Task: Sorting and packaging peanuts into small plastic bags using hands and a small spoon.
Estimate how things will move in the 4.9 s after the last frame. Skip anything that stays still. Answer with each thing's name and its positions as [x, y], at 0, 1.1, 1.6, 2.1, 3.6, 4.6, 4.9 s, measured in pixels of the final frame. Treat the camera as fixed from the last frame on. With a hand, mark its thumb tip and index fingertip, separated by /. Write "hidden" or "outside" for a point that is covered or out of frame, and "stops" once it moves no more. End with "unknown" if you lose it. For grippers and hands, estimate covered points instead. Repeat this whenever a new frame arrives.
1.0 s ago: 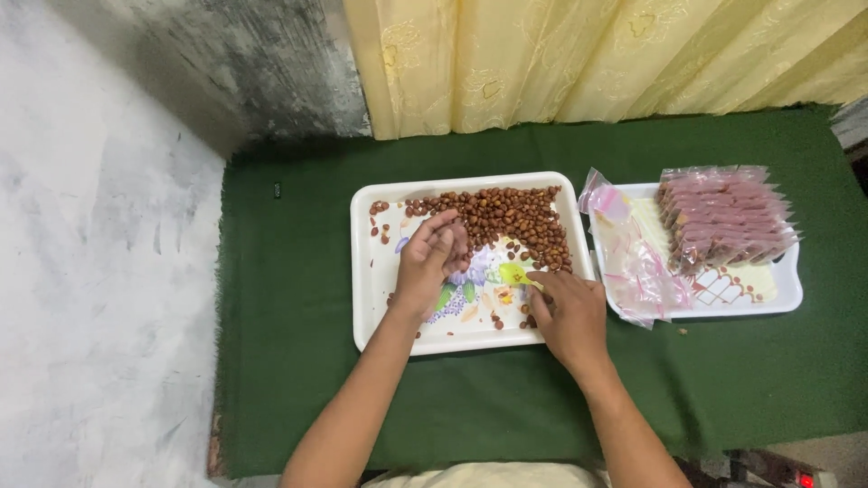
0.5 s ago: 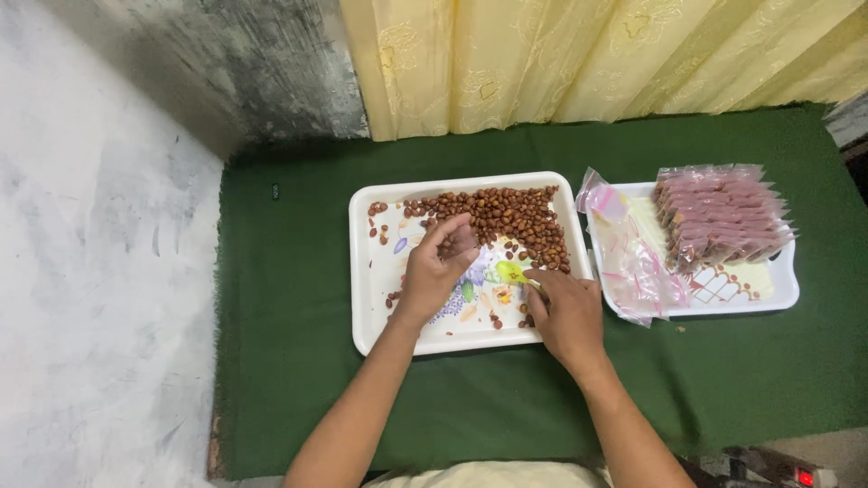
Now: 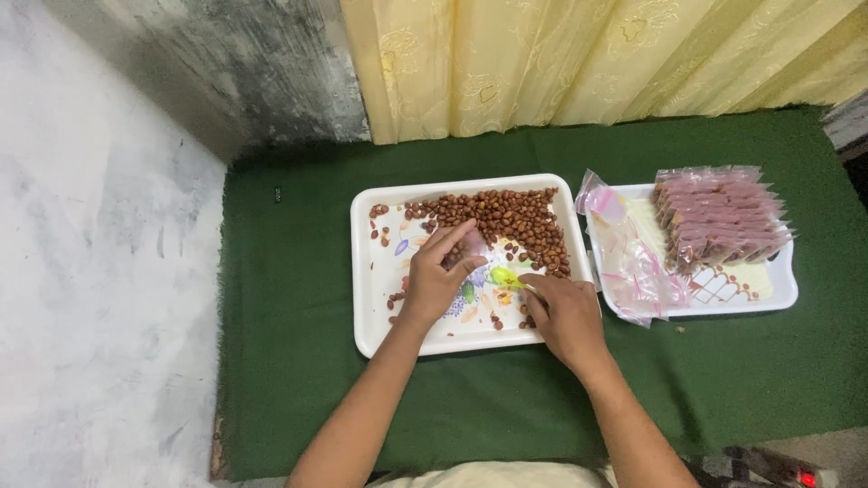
small yellow-green plastic spoon: [507, 278] [523, 245] [524, 238] [504, 248] [505, 294] [522, 247] [514, 244]
left hand: [488, 260]/[472, 220] [491, 265]/[480, 229] [488, 263]/[478, 229] [484, 257]/[474, 226] [472, 245]/[460, 219] [486, 257]/[473, 223] [493, 265]/[481, 229]
right hand: [528, 296]/[519, 285] [545, 265]/[534, 249] [546, 256]/[536, 241] [522, 261]/[516, 250] [535, 299]/[518, 285] [540, 264]/[531, 251] [533, 260]/[525, 246]

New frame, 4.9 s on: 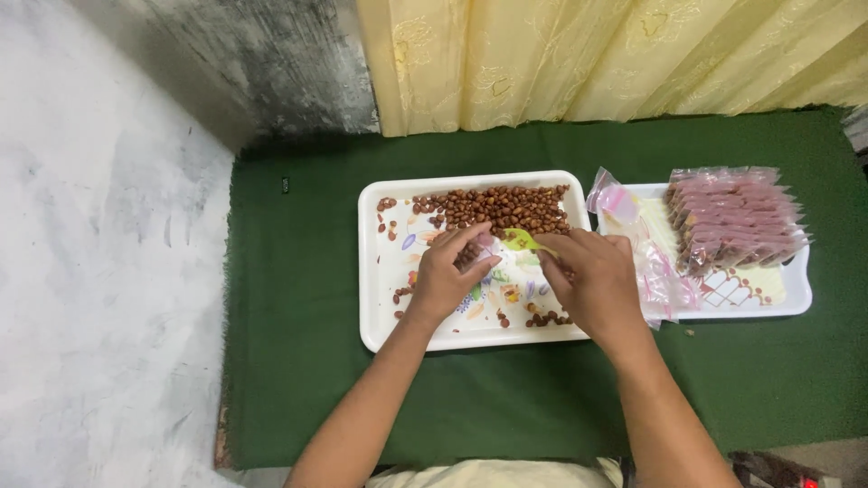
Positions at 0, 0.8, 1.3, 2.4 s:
small yellow-green plastic spoon: [522, 240] [524, 240] [516, 265] hidden
small clear plastic bag of peanuts: [476, 249] [451, 237] [468, 249] [493, 259]
left hand: [499, 262]/[488, 224] [469, 236]/[458, 212] [497, 260]/[483, 222] [503, 277]/[510, 233]
right hand: [541, 257]/[533, 242] [547, 262]/[534, 244] [533, 275]/[528, 260] [507, 268]/[515, 253]

